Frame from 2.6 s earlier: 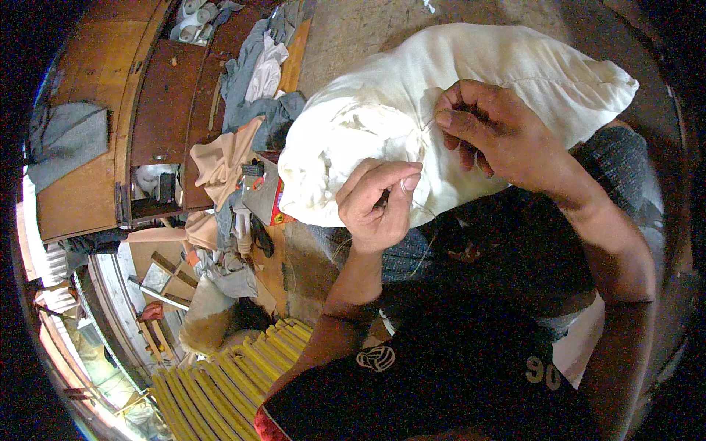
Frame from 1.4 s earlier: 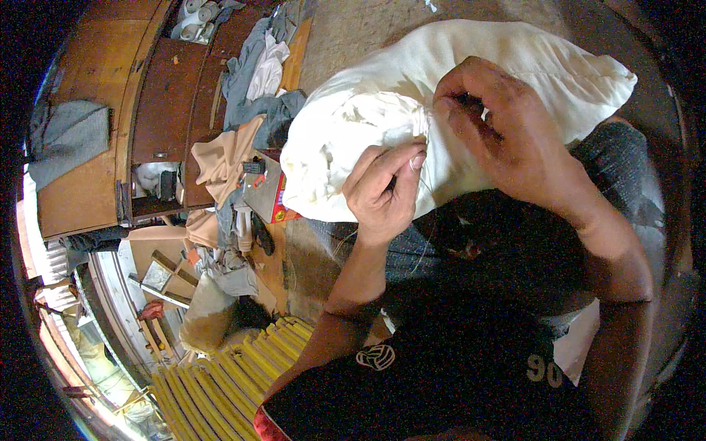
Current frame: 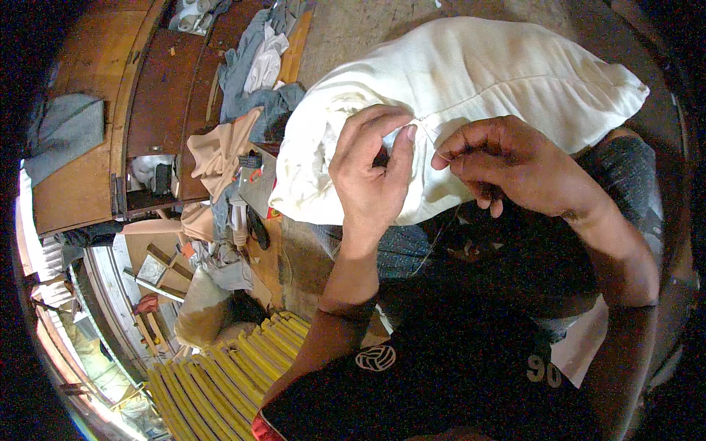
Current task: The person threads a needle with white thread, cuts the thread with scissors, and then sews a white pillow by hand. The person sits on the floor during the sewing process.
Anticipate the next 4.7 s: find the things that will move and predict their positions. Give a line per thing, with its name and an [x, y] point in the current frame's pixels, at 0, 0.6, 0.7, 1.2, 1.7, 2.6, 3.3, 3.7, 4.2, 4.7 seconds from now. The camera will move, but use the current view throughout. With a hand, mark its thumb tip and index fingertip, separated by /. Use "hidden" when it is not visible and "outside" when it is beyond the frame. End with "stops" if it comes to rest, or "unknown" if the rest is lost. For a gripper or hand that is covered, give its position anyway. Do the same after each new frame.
white stuffed pillow: [447, 105] [449, 104] [449, 101] [449, 83] [443, 111] [447, 124] [452, 125] [455, 121] [447, 132] [444, 151]
white thread: [428, 146] [435, 141] [432, 135] [431, 127] [451, 116] [441, 116] [449, 117] [460, 115] [439, 119] [433, 126]
left hand: [409, 129]/[406, 116] [403, 124]/[404, 113] [404, 125]/[403, 115] [420, 136]/[418, 127] [411, 130]/[408, 120] [412, 134]/[411, 124] [416, 135]/[416, 121] [417, 134]/[417, 120] [419, 134]/[415, 123] [421, 138]/[420, 128]
right hand: [456, 168]/[445, 172] [464, 165]/[460, 166] [461, 157]/[461, 156] [446, 125]/[447, 114] [470, 97]/[470, 90] [457, 119]/[455, 109] [466, 98]/[469, 92] [478, 90]/[476, 82] [462, 116]/[463, 105] [453, 125]/[452, 116]

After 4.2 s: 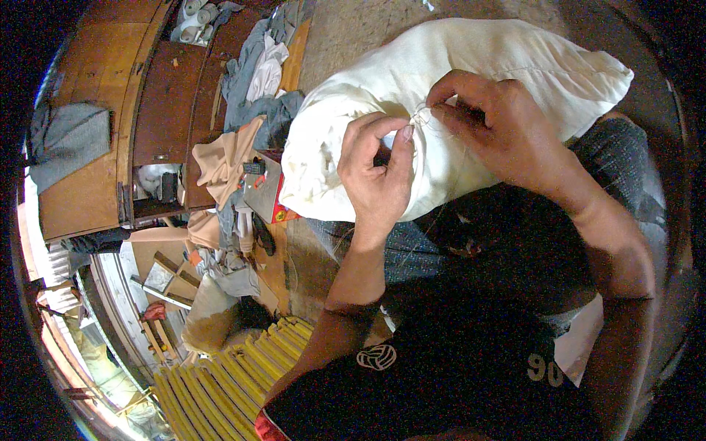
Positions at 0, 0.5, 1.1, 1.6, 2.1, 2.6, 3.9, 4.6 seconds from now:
white stuffed pillow: [430, 127] [430, 144] [433, 128] [436, 144] [431, 89] [437, 93] [441, 113] [443, 113]
white thread: [422, 115] [417, 123] [422, 117] [418, 120] [415, 120] [410, 126] [456, 214] [442, 182]
left hand: [405, 131]/[401, 121] [407, 134]/[405, 124] [408, 133]/[406, 120] [414, 128]/[405, 111] [399, 119]/[396, 117] [398, 124]/[396, 118] [381, 120]/[387, 116] [407, 126]/[406, 119]
right hand: [442, 110]/[443, 100] [436, 120]/[435, 111] [446, 108]/[446, 100] [434, 117]/[427, 107] [441, 130]/[440, 120] [438, 138]/[410, 111] [473, 158]/[485, 155] [481, 243]/[488, 234]

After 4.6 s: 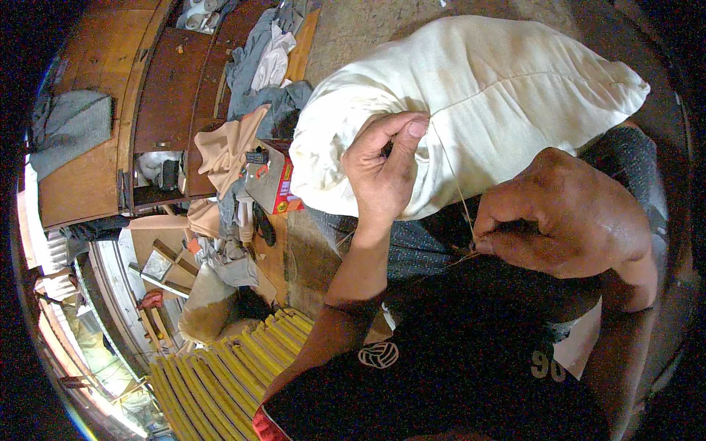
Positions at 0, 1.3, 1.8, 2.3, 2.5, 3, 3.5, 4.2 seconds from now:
white stuffed pillow: [452, 110] [446, 116] [446, 116] [446, 116] [470, 117] [466, 118] [449, 126] [449, 126]
white thread: [455, 182] [480, 211] [522, 239] [550, 211] [601, 256] [579, 288] [457, 285] [572, 196]
left hand: [421, 123]/[420, 116] [234, 207]/[257, 161] [235, 210]/[243, 199] [246, 216]/[246, 204] [249, 214]/[247, 200] [245, 211]/[248, 200] [257, 237]/[277, 206] [339, 260]/[283, 220]
right hand: [492, 246]/[499, 237] [570, 68]/[554, 64] unknown

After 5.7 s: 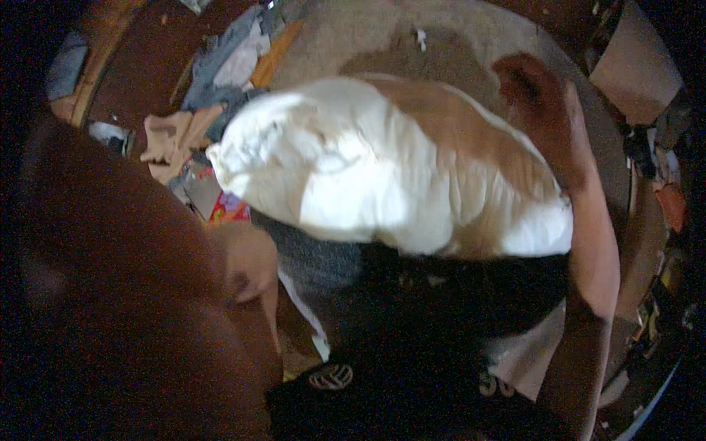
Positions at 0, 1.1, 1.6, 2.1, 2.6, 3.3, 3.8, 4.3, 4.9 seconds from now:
white stuffed pillow: [397, 171] [397, 171] [397, 171] [381, 162] [374, 165] [370, 159] stops
sewing needle: hidden hidden [473, 20] [407, 104] [375, 129] [362, 133] [360, 132] [361, 137] [368, 129]
white thread: hidden hidden [516, 84] [394, 145] [391, 168] [374, 163] [372, 161] [373, 162] [385, 168]
right hand: [514, 92]/[508, 82] [491, 89]/[486, 80] [502, 48]/[490, 36] [422, 99]/[408, 99] [391, 118]/[380, 121] [383, 136]/[380, 128] [385, 140]/[382, 127] [385, 136]/[381, 132] [387, 116]/[386, 122]

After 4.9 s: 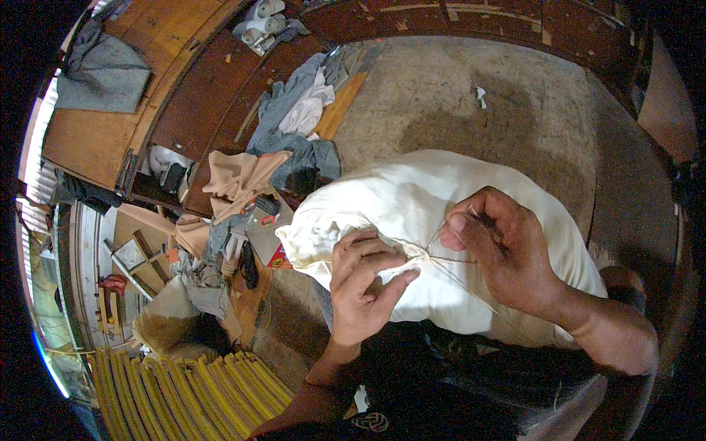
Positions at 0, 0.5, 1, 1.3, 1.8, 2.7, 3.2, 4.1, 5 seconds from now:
white stuffed pillow: [432, 240] [427, 242] [423, 242] [421, 242] [420, 243] [421, 244] [419, 242] [425, 252] [454, 256]
sewing needle: [438, 232] [431, 240] [431, 240] [432, 238] [431, 241] [433, 238] [430, 248] [434, 244] [564, 220]
white thread: [450, 270] [449, 277] [448, 279] [447, 278] [445, 279] [446, 280] [431, 273] [428, 267] [400, 261]
left hand: [408, 273]/[401, 258] [403, 272]/[398, 266] [403, 271]/[393, 263] [401, 270]/[392, 263] [398, 271]/[389, 265] [398, 267]/[389, 260] [402, 266]/[393, 259] [397, 294]/[390, 291] [290, 340]/[289, 332]
right hand: [457, 221]/[456, 224] [454, 224]/[448, 231] [446, 226]/[443, 234] [447, 224]/[443, 233] [447, 228]/[442, 237] [447, 223]/[445, 233] [440, 230]/[439, 244] [438, 245]/[430, 232] [569, 242]/[532, 208]

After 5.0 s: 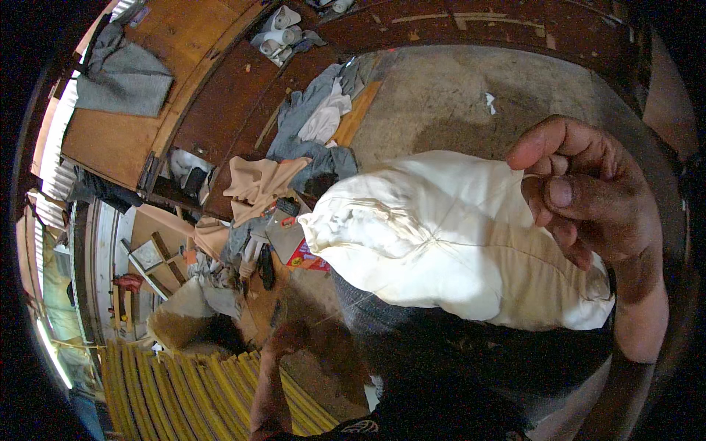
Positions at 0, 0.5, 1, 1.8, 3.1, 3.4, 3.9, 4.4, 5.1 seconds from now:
white stuffed pillow: [452, 237] [452, 237] [452, 237] [452, 237] [452, 237] [452, 237] [443, 229] [438, 235] [438, 241]
sewing needle: [541, 178] [526, 166] hidden hidden [386, 334] [417, 244] [442, 220] [432, 223] [437, 224]
white thread: [414, 251] [378, 299] [379, 340] [378, 306] [410, 288] [423, 277] [431, 256] stops
left hand: [306, 336]/[306, 329] [286, 379]/[284, 378] [296, 384]/[294, 384] [327, 358]/[332, 359] [385, 339]/[375, 336] [395, 258]/[392, 244] [398, 232]/[403, 217] [392, 235]/[394, 226] [392, 236]/[394, 227]
right hand: [545, 192]/[515, 173] [550, 169]/[543, 147] [423, 328]/[400, 311] [443, 402]/[442, 396] [403, 347]/[397, 328] [441, 246]/[432, 239] [453, 214]/[449, 214] [445, 224]/[440, 219] [439, 220]/[433, 223]

